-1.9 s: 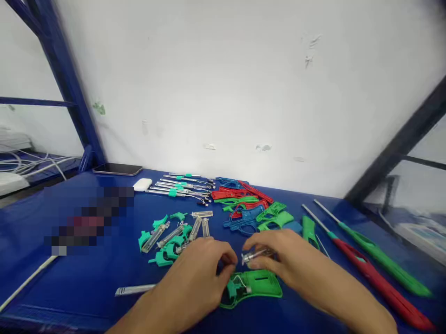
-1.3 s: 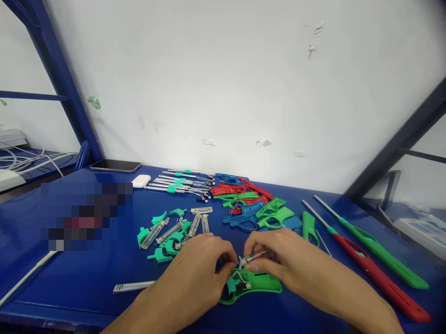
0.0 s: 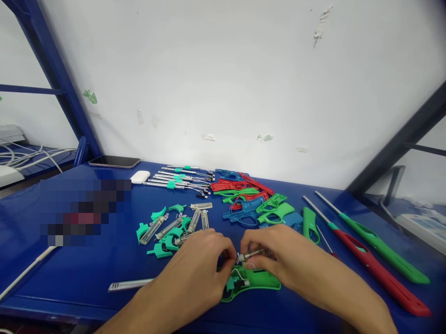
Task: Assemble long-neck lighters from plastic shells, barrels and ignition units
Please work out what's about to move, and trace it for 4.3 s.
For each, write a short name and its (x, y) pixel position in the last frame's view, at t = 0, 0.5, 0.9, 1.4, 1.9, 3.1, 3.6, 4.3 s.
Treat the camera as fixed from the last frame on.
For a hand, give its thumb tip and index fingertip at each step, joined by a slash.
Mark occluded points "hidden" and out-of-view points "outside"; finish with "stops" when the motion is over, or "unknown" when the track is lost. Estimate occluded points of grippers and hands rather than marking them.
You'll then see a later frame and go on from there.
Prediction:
clear plastic fuel tank: (252, 253) (254, 254) (253, 255) (255, 257) (258, 268) (256, 275) (259, 273) (259, 273)
left hand: (229, 258)/(235, 270) (230, 260)/(235, 273) (228, 259)/(233, 274) (233, 264)/(235, 269) (233, 294)/(240, 284) (238, 289)/(245, 280) (237, 286)/(245, 281) (233, 288)/(245, 271)
right hand: (252, 261)/(247, 268) (253, 261)/(248, 269) (249, 265)/(250, 272) (251, 265)/(247, 272) (251, 268)/(250, 277) (262, 278)/(246, 273) (288, 261)/(276, 246) (321, 243)/(304, 220)

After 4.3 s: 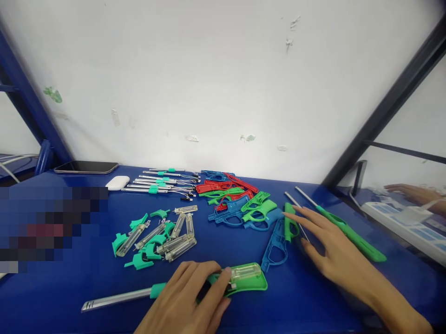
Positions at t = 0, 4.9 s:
green lighter body with metal barrel: (216, 282) (193, 286)
green shell cover half: (291, 223) (248, 270)
right hand: (300, 236)/(285, 215) (260, 247)/(261, 266)

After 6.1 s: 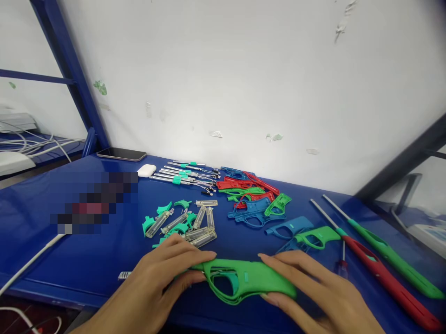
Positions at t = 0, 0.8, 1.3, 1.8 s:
left hand: (209, 268)/(216, 259) (189, 274)/(218, 265) (185, 279)/(219, 266) (176, 287)/(216, 264)

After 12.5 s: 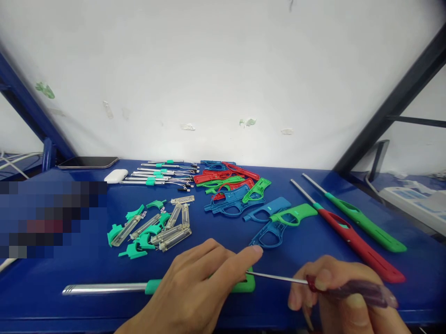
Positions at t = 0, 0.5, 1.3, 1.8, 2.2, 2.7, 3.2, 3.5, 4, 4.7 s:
green lighter body with metal barrel: (171, 286) (172, 284) (175, 279) (177, 279) (177, 279) (169, 284) stops
screwdriver with purple-red handle: hidden hidden (280, 257) (282, 248) (281, 245) (273, 248) (265, 249) (263, 250) (262, 253) (262, 255)
left hand: (232, 269)/(255, 253) (238, 277)/(257, 255) (254, 262)/(268, 241) (247, 262)/(265, 247) (250, 263)/(265, 250) (248, 279)/(253, 269) stops

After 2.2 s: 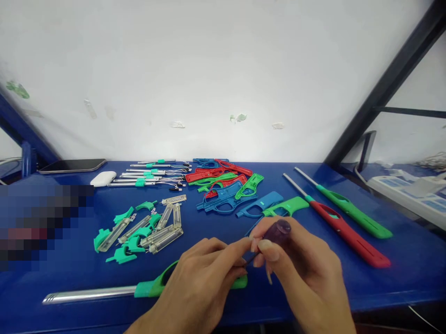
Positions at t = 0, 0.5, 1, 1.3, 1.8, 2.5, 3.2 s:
green lighter body with metal barrel: (164, 282) (158, 288) stops
screwdriver with purple-red handle: (268, 241) (260, 244) (250, 246) (248, 247) (247, 251) (248, 253) (249, 257)
left hand: (240, 261)/(255, 246) (240, 276)/(245, 265) (238, 275)/(245, 267) stops
right hand: (258, 235)/(252, 248) (250, 244)/(256, 219) (246, 245)/(238, 231) (245, 241)/(238, 232) (247, 246)/(238, 240) (247, 250)/(240, 238) (260, 249)/(241, 241)

